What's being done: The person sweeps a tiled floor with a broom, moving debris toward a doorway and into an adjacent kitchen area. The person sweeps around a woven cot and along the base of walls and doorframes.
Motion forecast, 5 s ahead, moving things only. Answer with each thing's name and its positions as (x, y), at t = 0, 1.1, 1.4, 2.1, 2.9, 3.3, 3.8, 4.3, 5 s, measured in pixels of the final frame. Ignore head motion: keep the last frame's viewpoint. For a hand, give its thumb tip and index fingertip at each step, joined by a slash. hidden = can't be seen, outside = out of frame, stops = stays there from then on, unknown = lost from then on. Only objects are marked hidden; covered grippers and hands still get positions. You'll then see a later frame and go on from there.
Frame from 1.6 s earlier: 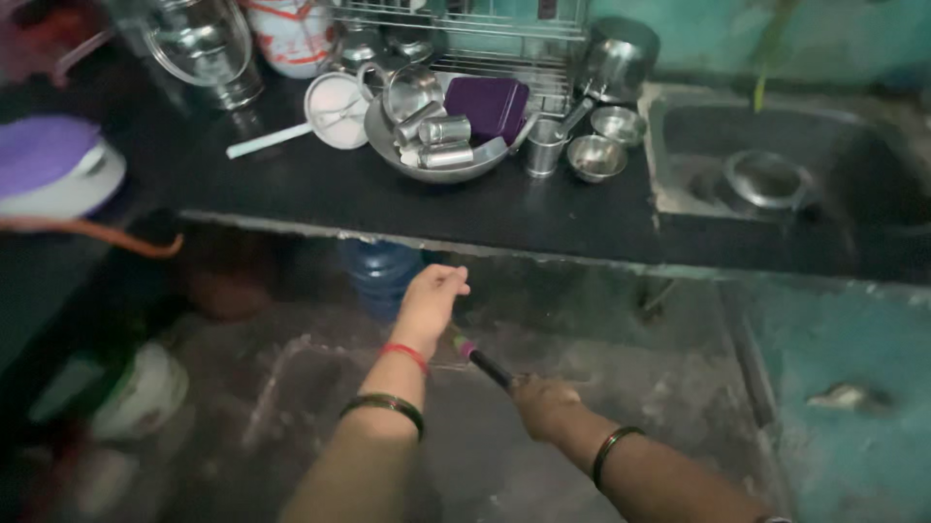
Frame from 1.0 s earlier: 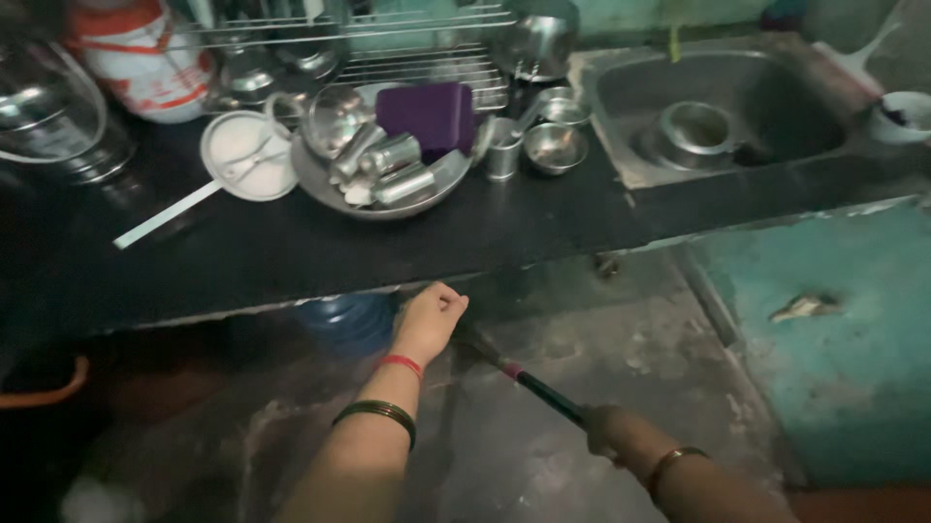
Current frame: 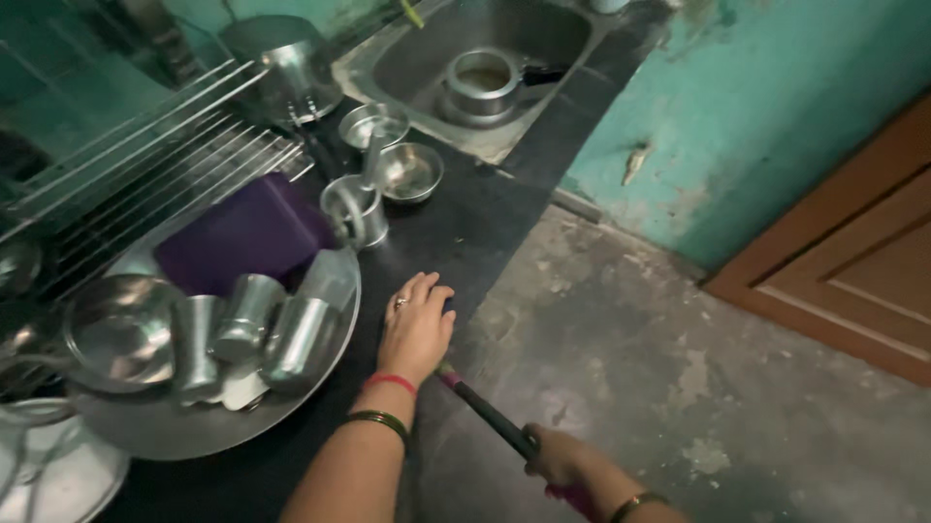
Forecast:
grass broom with dark green and pink handle: (474, 401) (455, 380) (466, 349) (534, 353) (554, 345) (551, 313) (537, 328) (492, 326) (503, 321)
left hand: (450, 317)/(448, 295) (440, 304)/(444, 260) (436, 314)/(442, 264) (454, 329)/(444, 255) (452, 294)/(428, 260) (503, 247)/(485, 259) (478, 265)/(488, 265) (490, 247)/(487, 241) (490, 213)/(485, 207)
right hand: (533, 469)/(527, 437) (444, 385)/(446, 381) (484, 379)/(484, 382) (543, 388)/(545, 394) (556, 367)/(557, 374) (557, 352)/(559, 357) (537, 356)/(538, 361) (508, 348)/(508, 341) (536, 364)/(538, 360)

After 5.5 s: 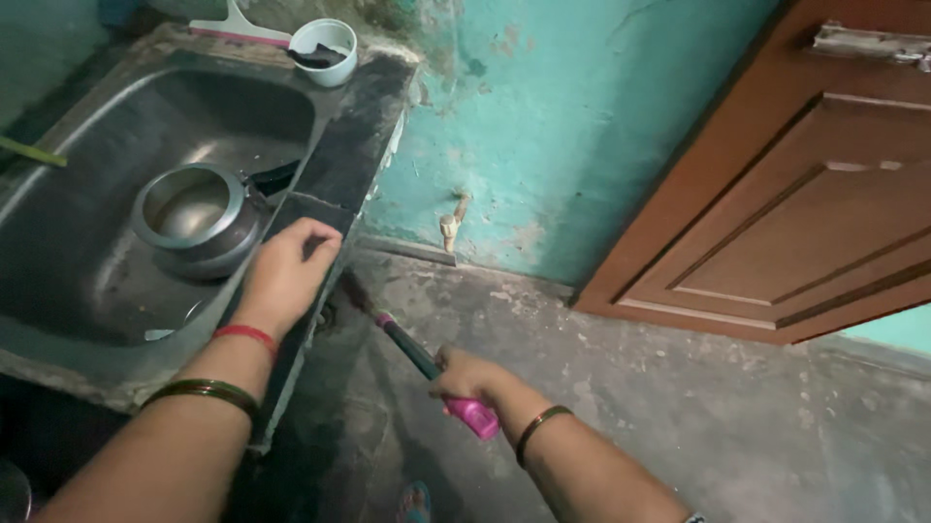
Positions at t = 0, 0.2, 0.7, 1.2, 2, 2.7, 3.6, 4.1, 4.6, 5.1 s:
grass broom with dark green and pink handle: (404, 343) (396, 367) (392, 351) (382, 332) (399, 352) (393, 346) (462, 313) (503, 338) (513, 386) (559, 443)
left hand: (337, 241)/(333, 233) (355, 255)/(351, 248) (349, 267)/(344, 263) (355, 283)/(353, 277) (375, 277)/(373, 273) (381, 274)/(378, 268) (424, 247)/(423, 244) (409, 252)/(414, 251) (445, 310)/(446, 309) (566, 420)/(562, 410)
right hand: (432, 389)/(435, 374) (425, 400)/(427, 393) (426, 393)/(428, 373) (391, 347)/(393, 351) (420, 385)/(421, 392) (420, 378)/(420, 379) (466, 342)/(465, 344) (474, 350)/(470, 351) (503, 409)/(502, 414) (542, 482)/(543, 485)

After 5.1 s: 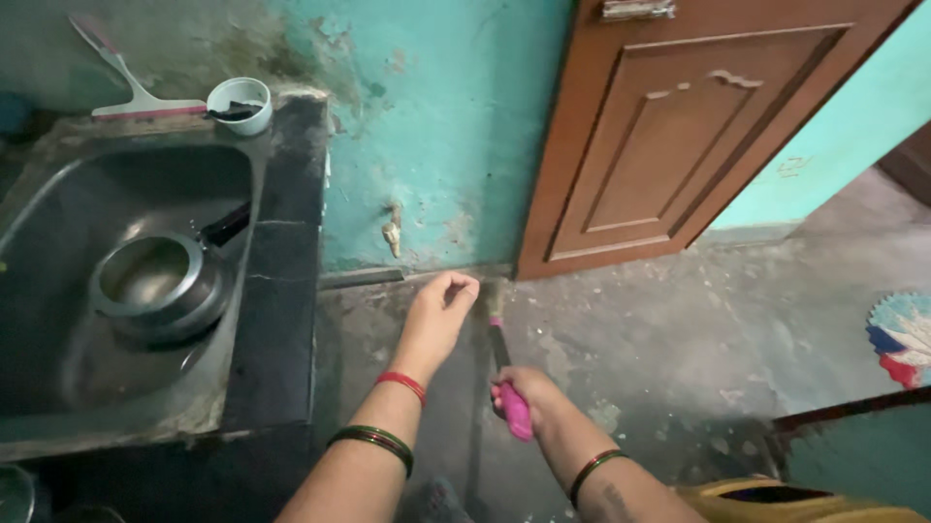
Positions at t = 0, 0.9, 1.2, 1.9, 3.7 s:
grass broom with dark green and pink handle: (499, 344) (572, 448) (583, 466) (652, 449) hidden
left hand: (473, 287)/(471, 286) (534, 353)/(528, 350) (516, 380)/(511, 376) (602, 396)/(590, 389) (330, 365)/(261, 373)
right hand: (496, 378)/(498, 380) (656, 480)/(636, 458) (651, 489)/(650, 468) (717, 490)/(723, 474) unknown

